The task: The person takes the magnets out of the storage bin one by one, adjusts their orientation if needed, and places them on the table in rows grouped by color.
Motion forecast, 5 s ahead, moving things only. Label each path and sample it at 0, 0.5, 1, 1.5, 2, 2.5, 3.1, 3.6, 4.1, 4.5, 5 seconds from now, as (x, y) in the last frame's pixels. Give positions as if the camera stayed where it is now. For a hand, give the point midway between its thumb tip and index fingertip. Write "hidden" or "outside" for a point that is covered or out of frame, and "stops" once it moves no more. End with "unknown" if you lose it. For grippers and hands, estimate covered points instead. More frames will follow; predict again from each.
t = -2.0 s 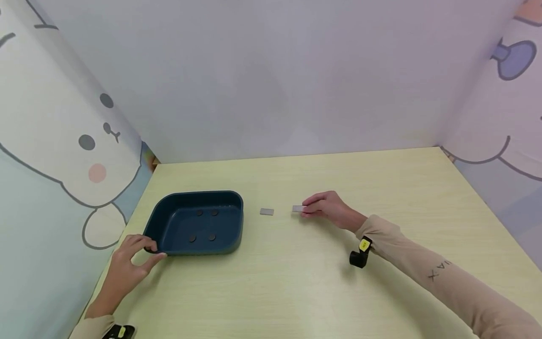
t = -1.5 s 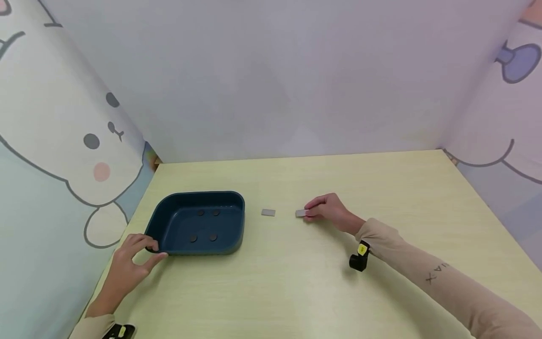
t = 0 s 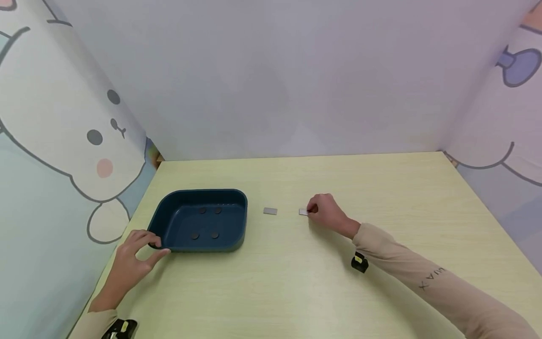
right hand: (309, 214) (309, 213) (307, 210) (297, 205) (283, 203) (264, 206) (243, 212) (230, 216) (216, 221) (212, 224) (212, 228)

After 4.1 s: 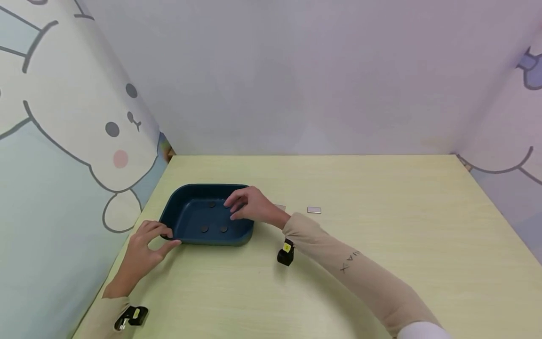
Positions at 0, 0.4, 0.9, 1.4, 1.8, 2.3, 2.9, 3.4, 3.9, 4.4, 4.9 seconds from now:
black round magnet: (224, 229) (224, 229) (224, 229) hidden hidden hidden (225, 223) (235, 220) (243, 217) (249, 219) (256, 222)
right hand: (226, 215) (222, 218) (222, 222) (219, 227) (219, 229) (221, 231) (221, 225) (232, 223) (241, 220) (247, 223) (254, 227)

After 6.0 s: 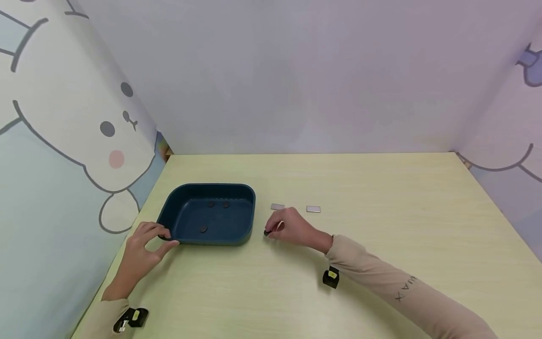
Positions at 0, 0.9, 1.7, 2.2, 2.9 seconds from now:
right hand: (267, 238) (269, 242) (268, 239) (264, 231) (251, 220)

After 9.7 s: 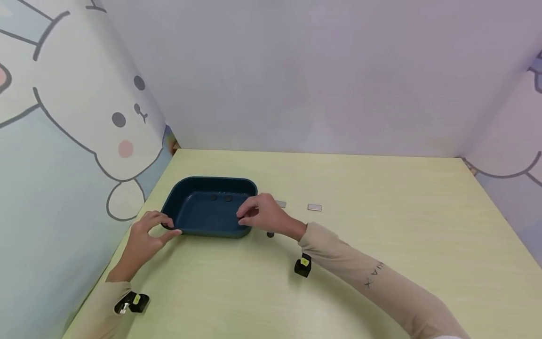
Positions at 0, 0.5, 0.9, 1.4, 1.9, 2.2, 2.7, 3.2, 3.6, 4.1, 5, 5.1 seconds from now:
black round magnet: (240, 219) (252, 224) (260, 227) (270, 232) (280, 233) (284, 233) stops
right hand: (237, 223) (250, 228) (259, 232) (271, 236) (280, 238) (283, 239) (285, 242) (285, 241) (284, 240) (282, 238) (275, 208) (272, 206)

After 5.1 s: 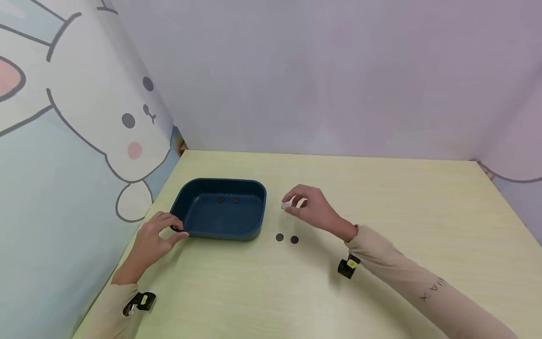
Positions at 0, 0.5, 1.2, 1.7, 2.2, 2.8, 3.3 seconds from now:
right hand: (284, 208) (271, 197) (252, 194) (239, 194) (232, 197) (230, 197) (232, 202)

